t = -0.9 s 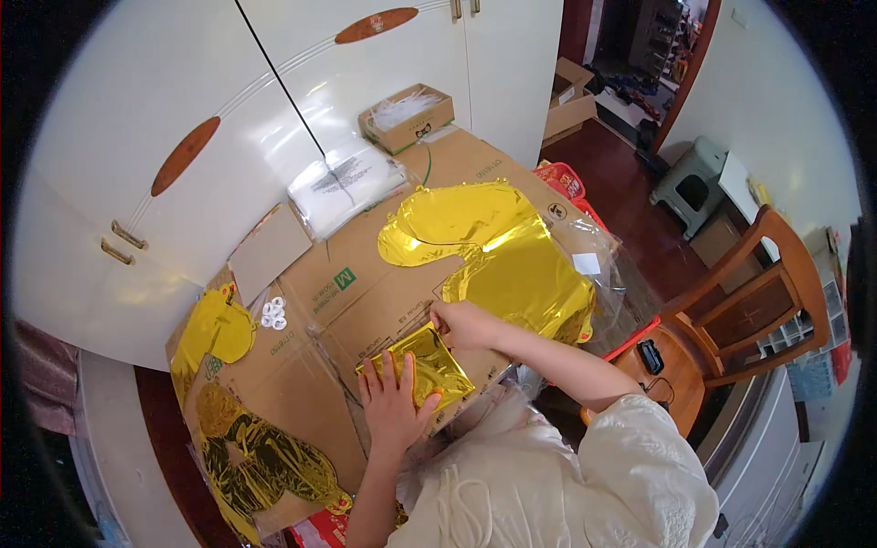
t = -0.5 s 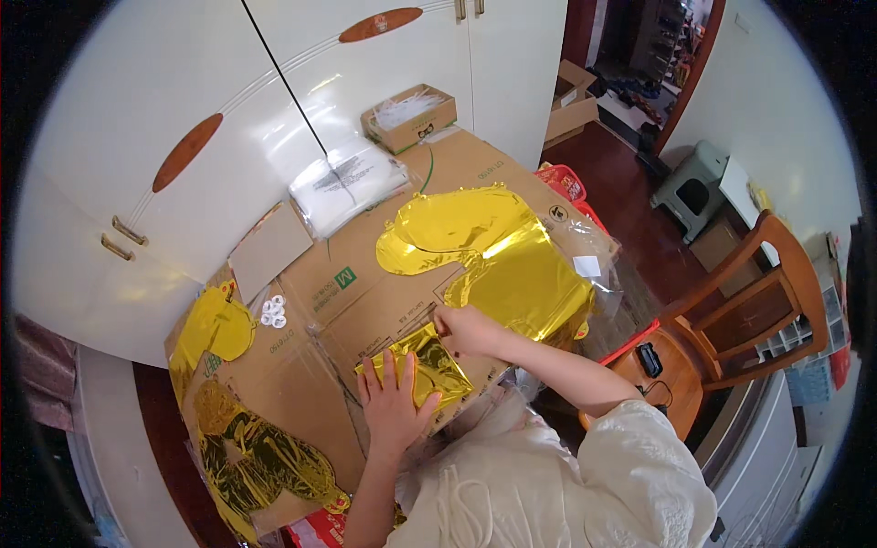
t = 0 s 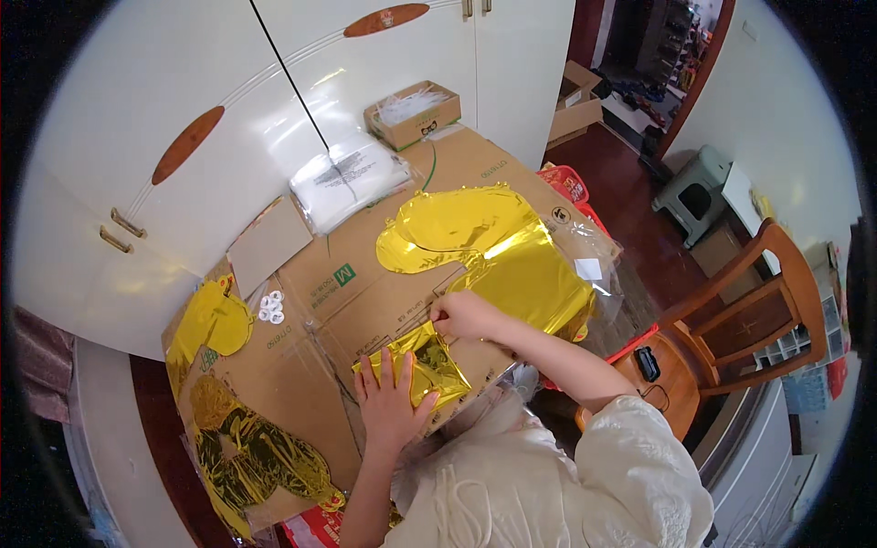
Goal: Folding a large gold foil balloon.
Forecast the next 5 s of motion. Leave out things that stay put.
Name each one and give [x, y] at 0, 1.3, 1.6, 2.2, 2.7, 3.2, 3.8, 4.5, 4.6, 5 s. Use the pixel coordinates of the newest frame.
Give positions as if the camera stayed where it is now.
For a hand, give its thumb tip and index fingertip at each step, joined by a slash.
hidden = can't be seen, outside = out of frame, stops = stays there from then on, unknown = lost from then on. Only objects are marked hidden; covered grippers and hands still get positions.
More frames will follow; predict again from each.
folded gold foil balloon: [419, 370] [417, 369] [375, 326] [366, 304] [375, 314] [389, 328] stops
left hand: [433, 394]/[406, 354] [430, 387]/[384, 353] [363, 357]/[324, 327] [341, 347]/[336, 325] [373, 372]/[373, 361] [395, 364]/[377, 331] [398, 325]/[396, 301] [418, 321]/[418, 312] stops
right hand: [434, 326]/[436, 321] [422, 343]/[417, 329] [396, 300]/[391, 288] [413, 314]/[390, 284] [440, 309]/[416, 286] [453, 329]/[448, 312] [434, 345]/[431, 322] [435, 345]/[433, 332] stops

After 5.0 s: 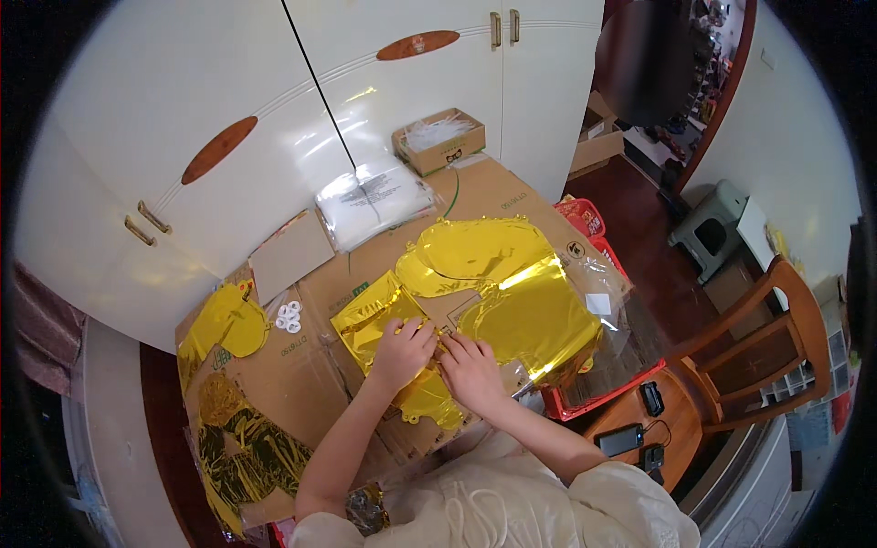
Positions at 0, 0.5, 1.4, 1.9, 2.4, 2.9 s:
left hand: [429, 344]/[430, 335] [411, 328]/[417, 311] [430, 351]/[437, 322] [443, 370]/[450, 332] [444, 381]/[454, 337] [427, 356]/[424, 319]
right hand: [445, 368]/[444, 355] [444, 369]/[444, 356] [450, 360]/[448, 353] [465, 348]/[460, 345] [449, 334]/[442, 326] [452, 339]/[441, 326]

